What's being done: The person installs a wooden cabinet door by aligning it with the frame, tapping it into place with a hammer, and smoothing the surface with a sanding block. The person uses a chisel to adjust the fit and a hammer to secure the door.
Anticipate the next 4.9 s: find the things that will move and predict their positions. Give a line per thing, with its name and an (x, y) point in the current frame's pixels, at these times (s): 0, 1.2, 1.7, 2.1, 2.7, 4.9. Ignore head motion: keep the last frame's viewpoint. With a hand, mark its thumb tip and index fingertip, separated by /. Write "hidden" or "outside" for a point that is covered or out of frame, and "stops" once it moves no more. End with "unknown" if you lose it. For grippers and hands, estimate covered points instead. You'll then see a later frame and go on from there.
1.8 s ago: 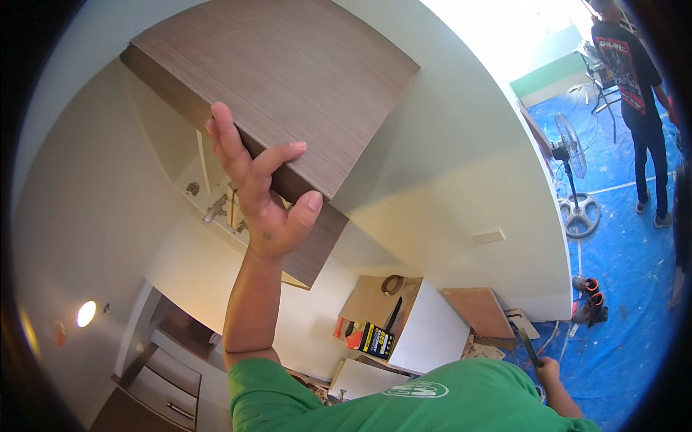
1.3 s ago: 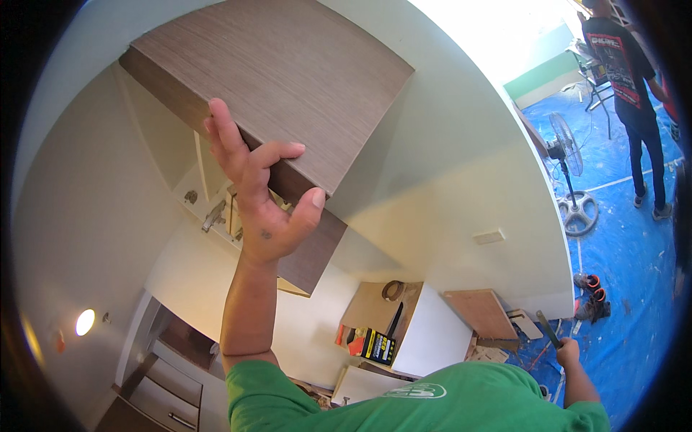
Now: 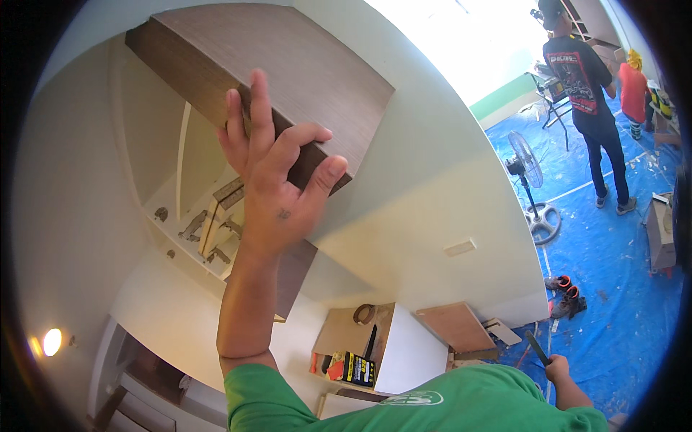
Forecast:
flat metal file: (538, 350) (565, 359) (573, 367) (576, 375) (568, 395) outside
left hand: (339, 158)/(325, 141) (366, 169)/(364, 138) (443, 302)/(436, 283) (301, 220)/(285, 206) (318, 217)/(293, 214) unknown
right hand: (550, 367)/(549, 365) (570, 380)/(569, 376) (571, 388)/(579, 389) (573, 400)/(576, 399) (565, 419)/(567, 421) outside

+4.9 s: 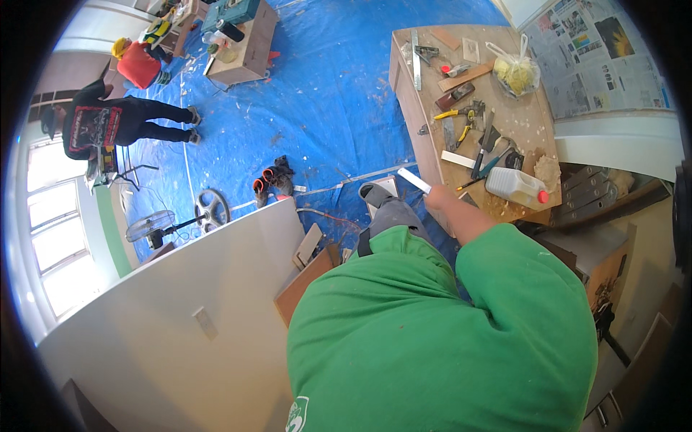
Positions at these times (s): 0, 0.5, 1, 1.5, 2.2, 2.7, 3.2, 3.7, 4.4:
flat metal file: (416, 181) (449, 167) (446, 157) (458, 193) (460, 188) hidden hidden hidden hidden
black-handled file with taped tip: (482, 145) (482, 145) (482, 145) (482, 145) (482, 145) (424, 141) (308, 145) (155, 173) (90, 403)
right hand: (430, 198)/(431, 195) (450, 188)/(457, 183) (447, 180)/(448, 174) (475, 209)/(474, 209) (472, 197)/(475, 197) (461, 142)/(469, 139) (436, 119)/(435, 117) (187, 131)/(180, 127) unknown

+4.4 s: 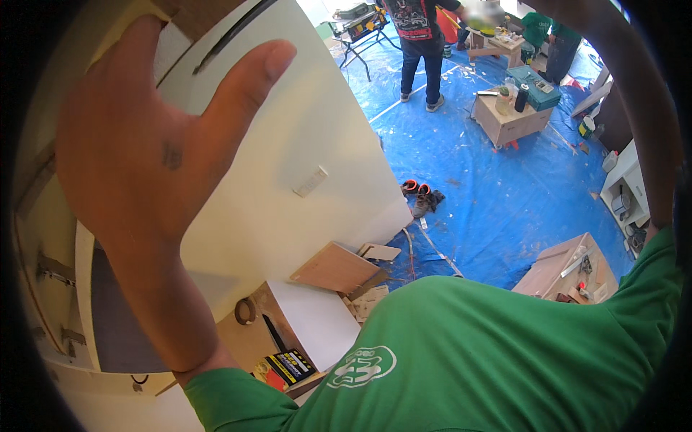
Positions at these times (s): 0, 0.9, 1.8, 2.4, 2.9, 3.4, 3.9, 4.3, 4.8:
black-handled file with taped tip: (240, 27) outside outside outside outside (328, 7) (375, 59) (308, 42) (149, 63)
left hand: (275, 62)/(181, 33) (158, 23)/(142, 38) (132, 46)/(128, 49) (132, 50)/(128, 55) (130, 50)/(130, 57) (146, 43)/(122, 39) (197, 70)/(153, 42) (138, 102)/(126, 57) (91, 127)/(94, 96)
right hand: outside outside outside outside outside (348, 18)/(346, 15) (416, 76)/(414, 71) (362, 82)/(360, 91) (219, 89)/(247, 92)

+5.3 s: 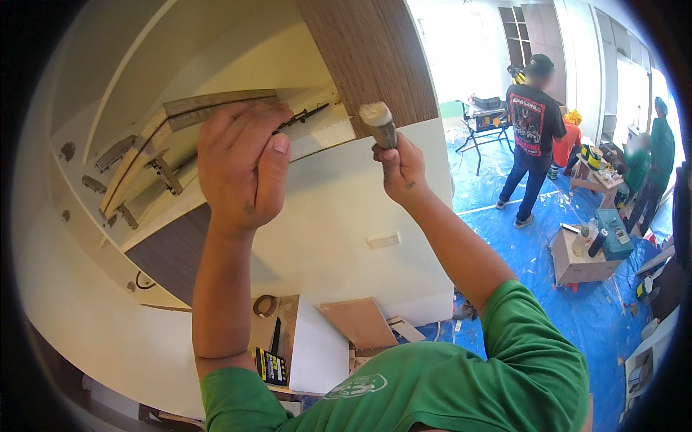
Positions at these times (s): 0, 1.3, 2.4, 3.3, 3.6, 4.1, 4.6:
black-handled file with taped tip: (384, 132) (340, 178) (453, 205) (501, 124) (511, 130) (525, 151) (483, 133)
left hand: (281, 139)/(284, 118) (272, 142)/(276, 116) (265, 153)/(261, 150) (345, 146)/(369, 125) (356, 145)/(373, 126) (359, 144)/(384, 132) (376, 135)/(399, 128)
right hand: (375, 148)/(382, 155) (385, 155)/(394, 156) (484, 226)/(494, 225) (593, 161)/(539, 98) (598, 178)/(584, 100) unknown

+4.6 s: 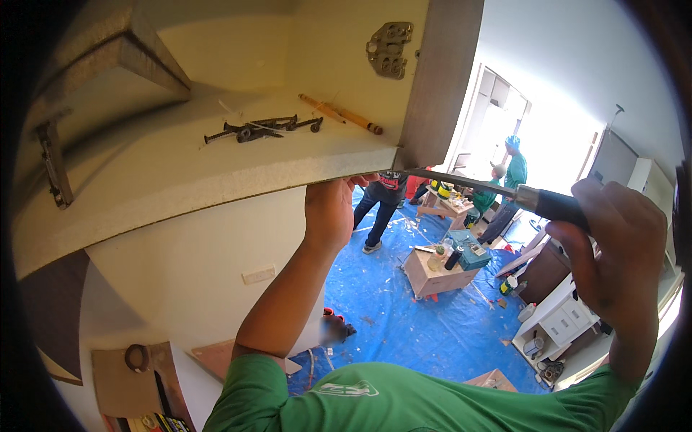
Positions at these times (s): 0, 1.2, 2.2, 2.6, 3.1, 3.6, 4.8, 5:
black-handled file with taped tip: (492, 188) (499, 193) (515, 216) (519, 218) (518, 221) (528, 208) (513, 240) (519, 240)
left hand: (336, 165)/(359, 161) (344, 157)/(367, 155) (340, 156)/(363, 151) (360, 162)/(370, 155) (362, 163)/(384, 169) (361, 148)/(382, 152) (324, 163)/(348, 146) (337, 165)/(362, 154)
right hand: (565, 230)/(582, 199) (573, 249)/(592, 207) (572, 272)/(601, 239) (569, 261)/(596, 232) (566, 265)/(590, 238) (566, 251)/(592, 221) (575, 305)/(603, 248) (582, 297)/(609, 245)

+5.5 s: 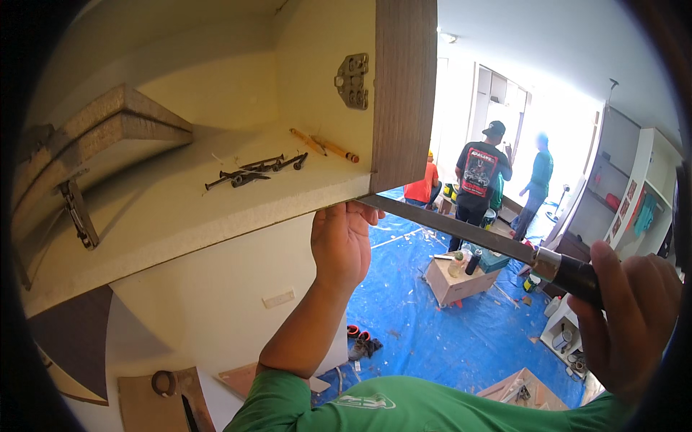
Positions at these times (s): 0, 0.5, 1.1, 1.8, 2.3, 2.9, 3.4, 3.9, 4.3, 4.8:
black-handled file with taped tip: (503, 245) (497, 237) (494, 242) (487, 232) (514, 245) (500, 210) (514, 230) (454, 356) (447, 372) (428, 394)
left hand: (337, 192)/(359, 186) (346, 189)/(363, 185) (341, 181)/(356, 179) (332, 184)/(352, 173) (354, 183)/(372, 182) (358, 171)/(376, 172) (382, 195)/(392, 188) (430, 221)/(403, 166) (509, 262)/(507, 231) (340, 183)/(373, 157)
right hand: (580, 308)/(599, 240) (572, 296)/(586, 235) (561, 297)/(579, 244) (558, 296)/(579, 230) (571, 292)/(587, 239) (561, 261)/(570, 212) (555, 260)/(561, 236) (470, 364)/(477, 364) (460, 379)/(466, 380) (441, 399)/(446, 401)

